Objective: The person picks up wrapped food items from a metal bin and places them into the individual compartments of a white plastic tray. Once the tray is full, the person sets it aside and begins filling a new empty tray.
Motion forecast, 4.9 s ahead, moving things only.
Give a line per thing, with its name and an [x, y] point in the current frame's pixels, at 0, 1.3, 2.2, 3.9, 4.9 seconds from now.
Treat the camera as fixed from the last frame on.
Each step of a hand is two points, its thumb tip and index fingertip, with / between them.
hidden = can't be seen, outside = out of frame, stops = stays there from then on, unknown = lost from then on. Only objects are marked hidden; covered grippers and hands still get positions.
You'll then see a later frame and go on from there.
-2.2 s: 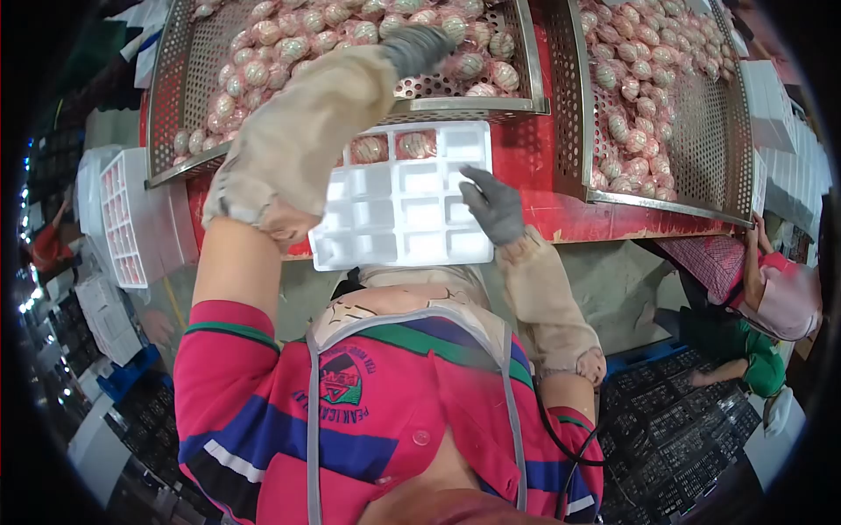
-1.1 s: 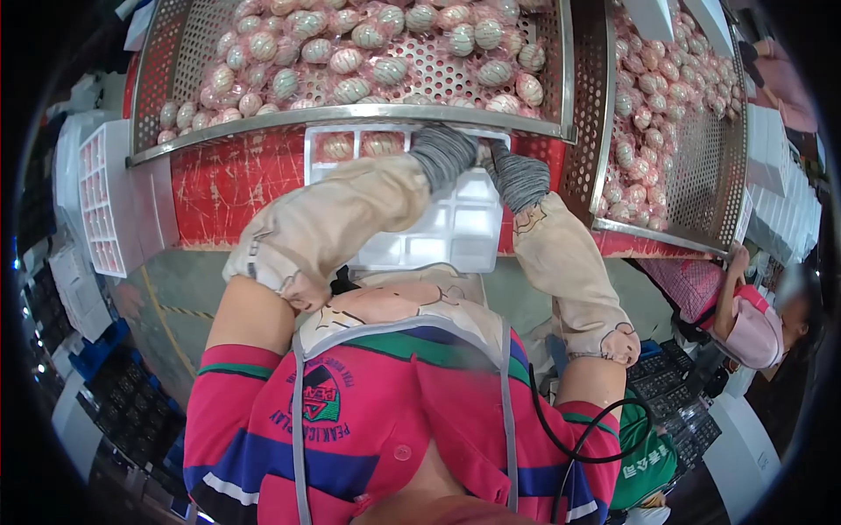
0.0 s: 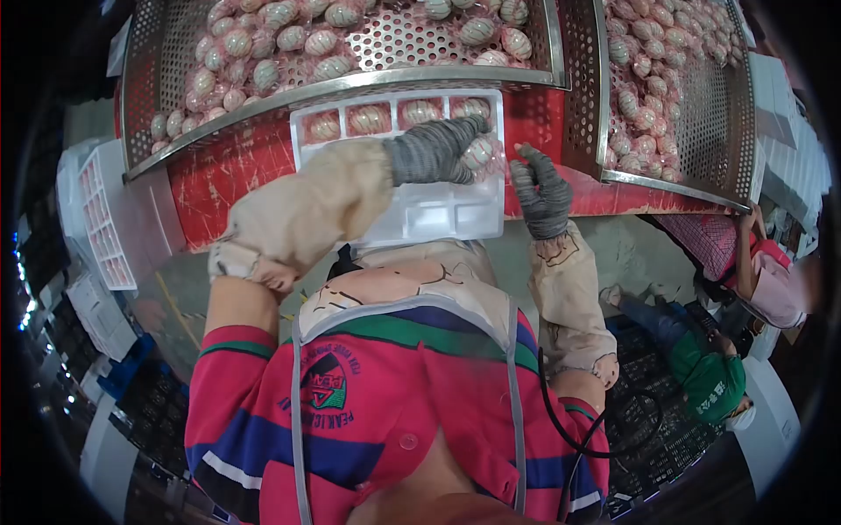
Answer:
wrapped egg-shaped food item: hidden hidden [365, 41] [420, 148] [422, 147]
left hand: [477, 180]/[495, 134] [370, 39]/[373, 21] [363, 50]/[364, 23] [357, 41]/[357, 32] [335, 122]/[331, 106]
right hand: [519, 168]/[522, 147] [482, 155]/[496, 143] [483, 158]/[489, 145] [435, 157]/[448, 145] [438, 158]/[440, 142]

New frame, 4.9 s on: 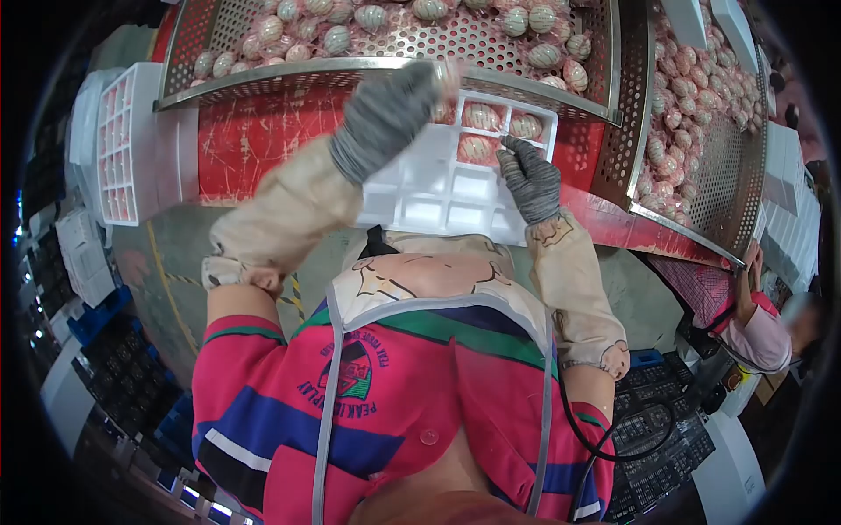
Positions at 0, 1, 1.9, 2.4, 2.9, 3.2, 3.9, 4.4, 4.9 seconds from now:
wrapped egg-shaped food item: [444, 81] [434, 144] hidden hidden hidden [430, 142] stops
left hand: [429, 97]/[431, 80] [421, 108]/[419, 89] [374, 161]/[389, 126] [367, 151]/[364, 122] [361, 138]/[356, 118] [306, 31]/[305, 23] [351, 174]/[349, 160] [357, 172]/[358, 153] [342, 33]/[337, 22]
right hand: [500, 158]/[503, 145] [444, 149]/[452, 137] [403, 156]/[416, 139] [385, 147]/[399, 134] [386, 153]/[400, 143] [427, 195]/[431, 177] [380, 200]/[389, 173] [381, 180]/[392, 162] [384, 182]/[394, 168]

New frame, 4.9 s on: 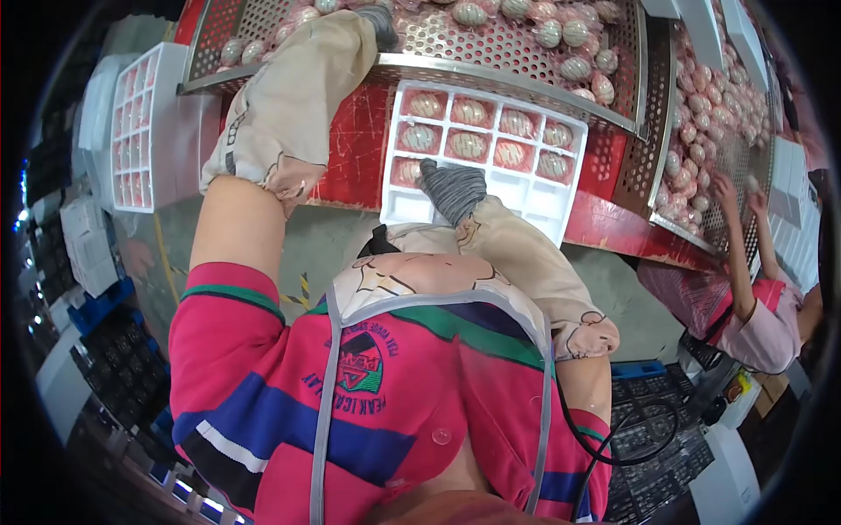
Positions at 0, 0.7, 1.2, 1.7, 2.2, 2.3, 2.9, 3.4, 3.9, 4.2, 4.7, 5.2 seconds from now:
wrapped egg-shaped food item: hidden hidden hidden hidden [539, 152] [524, 198] [511, 188] [505, 187] hidden hidden hidden [510, 188]
wrapped egg-shaped food item: hidden hidden hidden hidden hidden hidden hidden hidden [571, 195] [560, 202] [553, 197] [544, 195]
left hand: [382, 31]/[377, 20] [459, 196]/[473, 170] [448, 185]/[452, 169] [486, 21]/[485, 10] [524, 153]/[549, 128] [515, 204]/[532, 177] [490, 190]/[494, 181] [582, 49]/[583, 44] [567, 175]/[560, 172] [550, 203]/[550, 189] [541, 198]/[533, 191] [555, 28]/[541, 16]
right hand: [421, 182]/[431, 169] [497, 206]/[507, 185] [468, 198]/[481, 176] [467, 187]/[479, 175] [554, 215]/[559, 203] [546, 214]/[555, 193] [526, 199]/[528, 187] [517, 196]/[519, 185] [590, 225]/[602, 211] [559, 217]/[573, 199] [554, 210]/[565, 198] [549, 205]/[560, 202]

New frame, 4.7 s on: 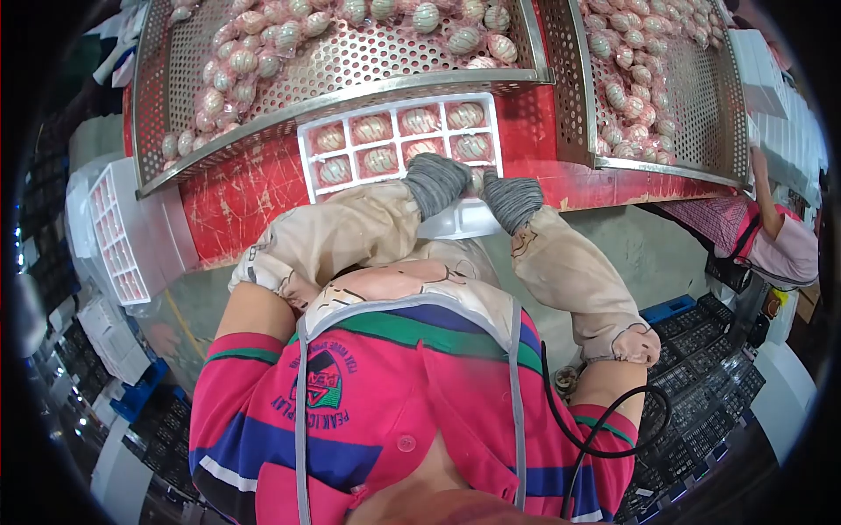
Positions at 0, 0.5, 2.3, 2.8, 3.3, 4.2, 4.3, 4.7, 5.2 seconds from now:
left hand: [463, 185]/[454, 181] [418, 12]/[402, 7] [471, 152]/[470, 149] [387, 16]/[384, 7] [398, 21]/[399, 8] [425, 229]/[418, 205] [425, 236]/[417, 213] [425, 238]/[423, 222] [422, 220]/[424, 209]
right hand: [484, 192]/[495, 175] [479, 188]/[492, 180] [486, 223]/[497, 212] [485, 220]/[499, 209] [483, 221]/[497, 210] [439, 238]/[451, 202] [440, 240]/[452, 202] [439, 239]/[448, 211] [439, 228]/[443, 214]

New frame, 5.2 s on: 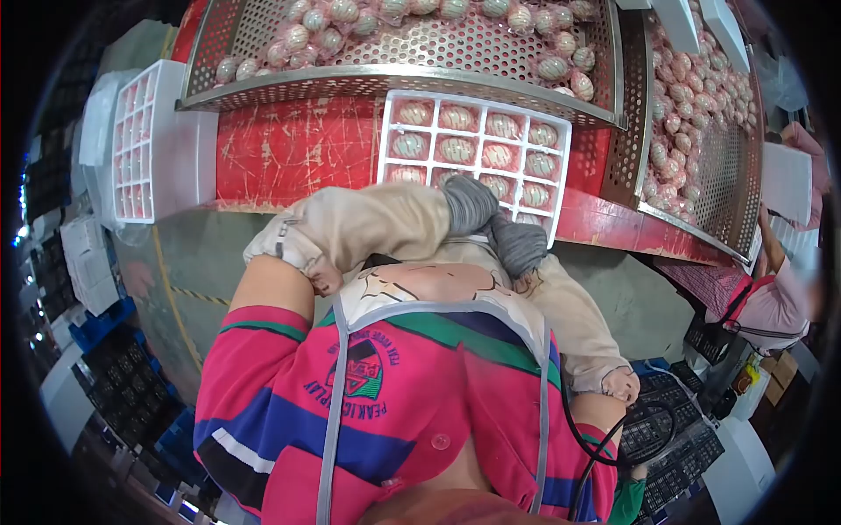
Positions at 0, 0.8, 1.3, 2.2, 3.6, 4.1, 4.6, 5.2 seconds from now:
white compartment tray: [473, 171] [473, 171] [473, 171] [473, 171] [474, 167] [434, 185] [171, 187] [93, 180]
wrapped egg-shaped food item: [543, 135] [543, 135] [543, 135] [543, 135] [543, 135] [500, 134] [138, 109] [65, 159]
wrapped egg-shaped food item: [540, 164] [540, 164] [540, 164] [540, 164] [540, 164] [502, 169] [162, 123] [73, 148]
wrapped egg-shaped food item: [498, 156] [498, 156] [498, 156] [498, 156] [498, 156] [454, 170] [152, 165] [78, 175]
wrapped egg-shaped food item: [455, 150] [455, 150] [455, 150] [455, 150] [455, 150] [408, 173] [148, 201] [86, 198]
wrapped egg-shaped food item: [409, 144] [409, 144] [409, 144] [409, 144] [409, 144] [362, 180] [140, 244] [92, 231]
wrapped egg-shaped food item: [406, 176] [406, 176] [406, 176] [406, 176] [406, 176] [374, 211] [170, 259] [108, 221]
wrapped egg-shaped food item: [449, 179] [449, 179] [449, 179] [449, 179] [449, 179] [415, 207] [179, 218] [100, 189]
wrapped egg-shaped food item: [494, 188] [494, 188] [494, 188] [494, 188] [494, 188] [458, 204] [182, 186] [90, 165]
wrapped egg-shaped food item: [535, 196] [535, 196] [535, 196] [535, 196] [535, 196] [506, 203] [191, 148] [85, 137]
wrapped egg-shaped food item: [530, 220] [530, 220] [530, 220] [530, 220] [530, 220] [503, 234] [229, 171] [98, 127]
wrapped egg-shaped food item: [488, 220] [485, 217] [487, 216] hidden hidden [461, 238] [223, 202] [107, 150]
wrapped egg-shaped food item: hidden [444, 172] [448, 217] [444, 215] [444, 215] [420, 235] [214, 239] [117, 181]
wrapped egg-shaped food item: hidden hidden hidden [420, 8] [401, 211] [374, 245] [197, 286] [124, 220]
left hand: [483, 216]/[484, 207] [435, 183]/[439, 141] [430, 221]/[429, 212] [421, 28]/outside [389, 212]/[386, 197] [364, 208]/[350, 191] [158, 295]/[136, 290] [110, 236]/[107, 232]
right hand: [494, 229]/[499, 217] [491, 222]/[496, 213] [455, 232]/[467, 212] [476, 227]/[478, 212] [439, 211]/[446, 193] [505, 192]/[496, 168] [205, 100]/[214, 85] [129, 94]/[118, 79]

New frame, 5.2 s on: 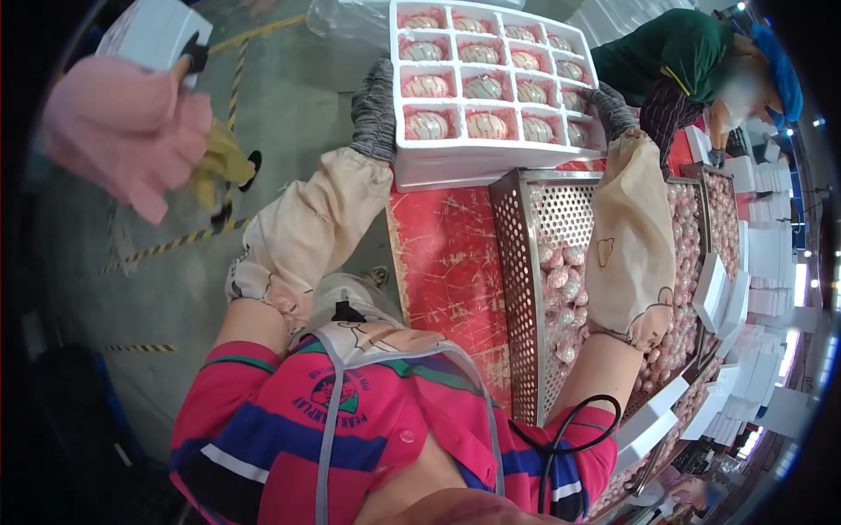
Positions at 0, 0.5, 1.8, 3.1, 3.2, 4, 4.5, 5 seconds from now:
white compartment tray: hidden hidden [647, 431] [460, 410] [458, 409] [459, 411] [479, 425] [479, 425]
wrapped egg-shaped food item: [560, 43] [566, 60] hidden hidden hidden hidden hidden hidden
wrapped egg-shaped food item: hidden hidden hidden hidden hidden [512, 397] [509, 385] [502, 376]
left hand: [399, 78]/[403, 65] [416, 90]/[415, 82] [526, 340]/[538, 318] [580, 394]/[585, 390] [580, 396]/[587, 392] [502, 394]/[523, 395] [500, 381]/[511, 370] [545, 405]/[555, 396]
right hand: [603, 239]/[623, 220] [582, 103]/[584, 95] [603, 437]/[615, 431] [447, 475]/[448, 470] [447, 474]/[447, 470] [448, 477]/[452, 470] [509, 395]/[516, 387] [513, 372]/[522, 364]

